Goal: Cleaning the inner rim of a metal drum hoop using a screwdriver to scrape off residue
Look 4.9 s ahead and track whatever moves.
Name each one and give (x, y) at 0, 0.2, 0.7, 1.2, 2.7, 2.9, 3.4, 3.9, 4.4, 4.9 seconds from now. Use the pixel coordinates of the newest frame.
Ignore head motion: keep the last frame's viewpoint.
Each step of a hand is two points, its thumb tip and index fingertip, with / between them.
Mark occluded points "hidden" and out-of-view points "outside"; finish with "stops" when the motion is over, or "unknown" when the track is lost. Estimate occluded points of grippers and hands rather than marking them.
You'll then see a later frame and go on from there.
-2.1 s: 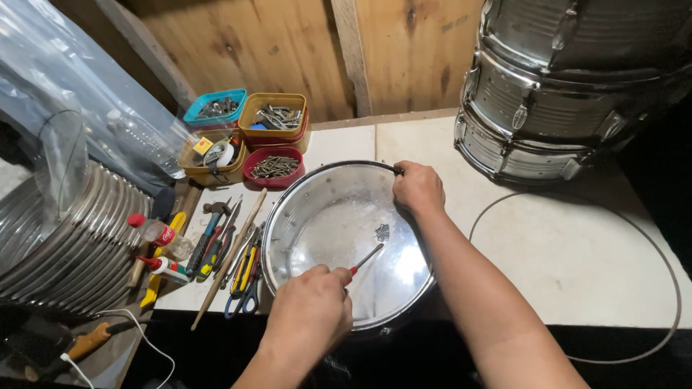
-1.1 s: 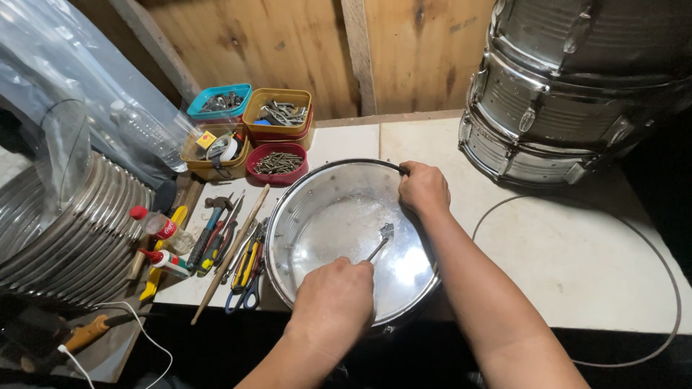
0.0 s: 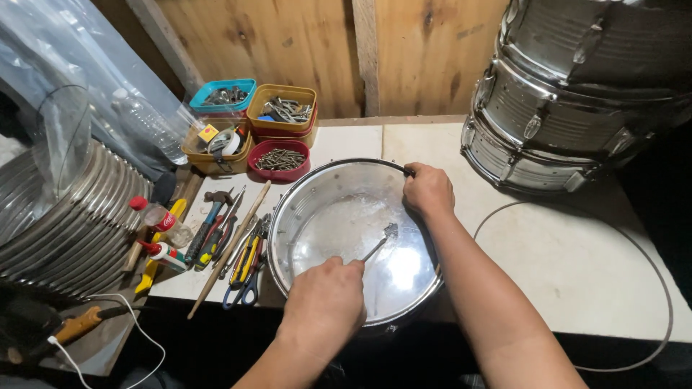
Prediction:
red-handled screwdriver: (365, 258) (369, 255) (368, 252) (361, 263) (357, 262) (350, 262) (347, 263) (356, 253) (350, 245) (329, 228)
left hand: (345, 289)/(352, 282) (347, 289)/(354, 282) (347, 279)/(357, 268) (346, 282)/(354, 275) (342, 285)/(342, 277) (334, 283)/(334, 274) (334, 287)/(335, 273) (335, 275)/(351, 260) (336, 266)/(335, 259) (326, 252)/(320, 238)
right hand: (414, 179)/(406, 168) (414, 179)/(406, 167) (414, 180)/(406, 168) (414, 180)/(406, 167) (414, 179)/(407, 167) (414, 179)/(407, 167) (415, 179)/(407, 167) (414, 179)/(407, 167) (417, 187)/(406, 175) (394, 244)/(382, 226)

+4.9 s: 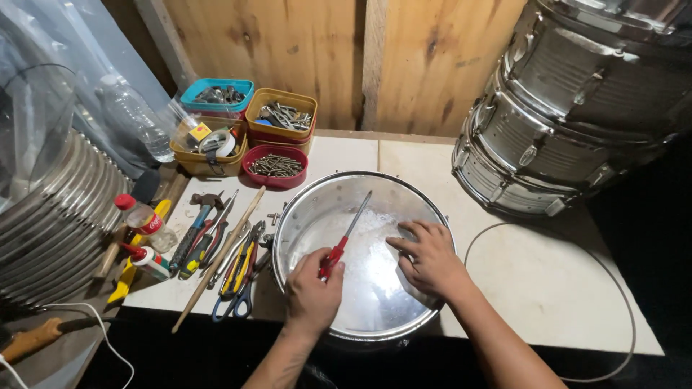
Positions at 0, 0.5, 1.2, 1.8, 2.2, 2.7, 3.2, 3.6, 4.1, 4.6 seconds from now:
red-handled screwdriver: (343, 240) (350, 242) (352, 246) (353, 245) (346, 243) (316, 234) (263, 240) (270, 245) (324, 311) (339, 280)
left hand: (339, 264)/(332, 249) (342, 269)/(335, 255) (343, 273)/(337, 256) (343, 273)/(337, 256) (337, 270)/(332, 255) (325, 266)/(309, 248) (281, 272)/(269, 263) (285, 282)/(277, 279) (332, 350)/(317, 322) (325, 313)/(323, 282)
right hand: (400, 258)/(388, 240) (413, 250)/(397, 233) (412, 249)/(398, 238) (419, 251)/(402, 233) (415, 253)/(397, 242) (419, 240)/(421, 238) (442, 307)/(451, 278) (428, 317)/(441, 298) (437, 234)/(440, 239) (404, 186)/(416, 178)

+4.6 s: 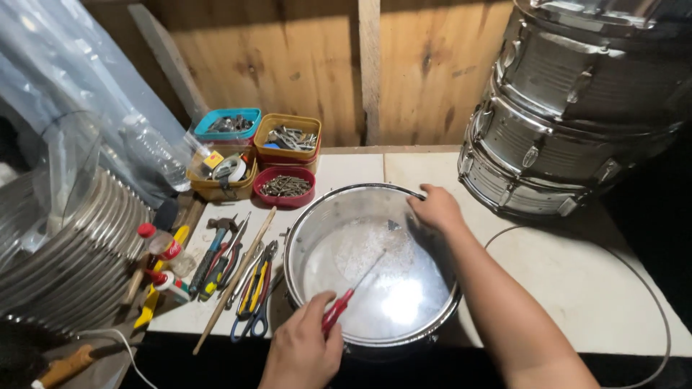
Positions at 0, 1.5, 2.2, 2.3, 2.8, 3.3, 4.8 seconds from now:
red-handled screwdriver: (349, 293) (366, 242) (370, 243) (370, 243) (370, 245) (372, 244) (364, 237)
left hand: (337, 327)/(334, 295) (352, 264)/(357, 250) (357, 263)/(365, 249) (357, 262)/(365, 250) (357, 263)/(359, 259) (360, 264)/(368, 251) (346, 254)/(353, 246)

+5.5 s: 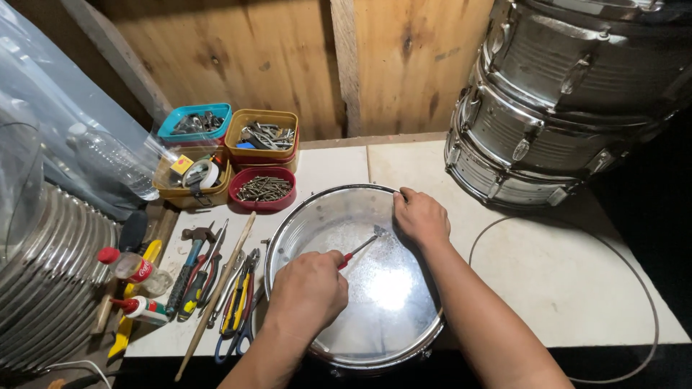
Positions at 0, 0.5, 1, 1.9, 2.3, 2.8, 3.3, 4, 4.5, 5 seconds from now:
red-handled screwdriver: (349, 255) (349, 255) (358, 259) (351, 261) (356, 259) (353, 251) (359, 259) (358, 263) (366, 257) (329, 258)
left hand: (334, 275)/(341, 265) (335, 278)/(337, 261) (344, 283)/(351, 267) (340, 287)/(341, 272) (345, 276)/(347, 274) (342, 280)/(342, 265) (347, 281)/(353, 265) (347, 287)/(348, 275) (346, 286)/(356, 272) (320, 294)/(310, 271)

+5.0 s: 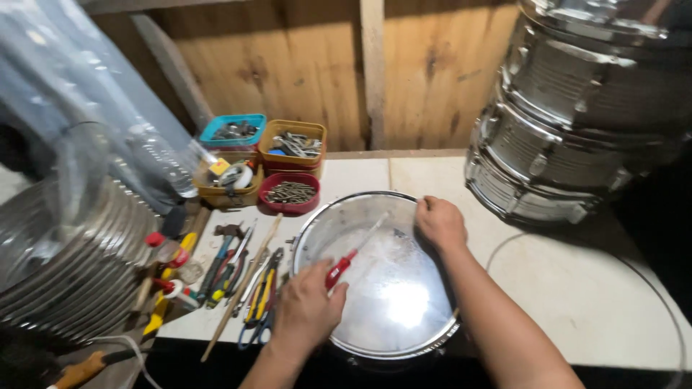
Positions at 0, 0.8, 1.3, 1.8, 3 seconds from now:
red-handled screwdriver: (353, 253) (324, 276) (338, 309) (360, 330) (370, 254)
metal drum with clear head: (376, 274) (389, 275) (404, 274) (397, 282) (394, 285)
left hand: (342, 285)/(334, 264) (321, 309)/(314, 301) (333, 347)/(325, 336) (351, 358)/(348, 334) (358, 271)/(360, 258)
right hand: (421, 201)/(422, 207) (448, 324)/(466, 292) (478, 297)/(477, 281) (458, 229)/(469, 220) (434, 203)/(431, 206)

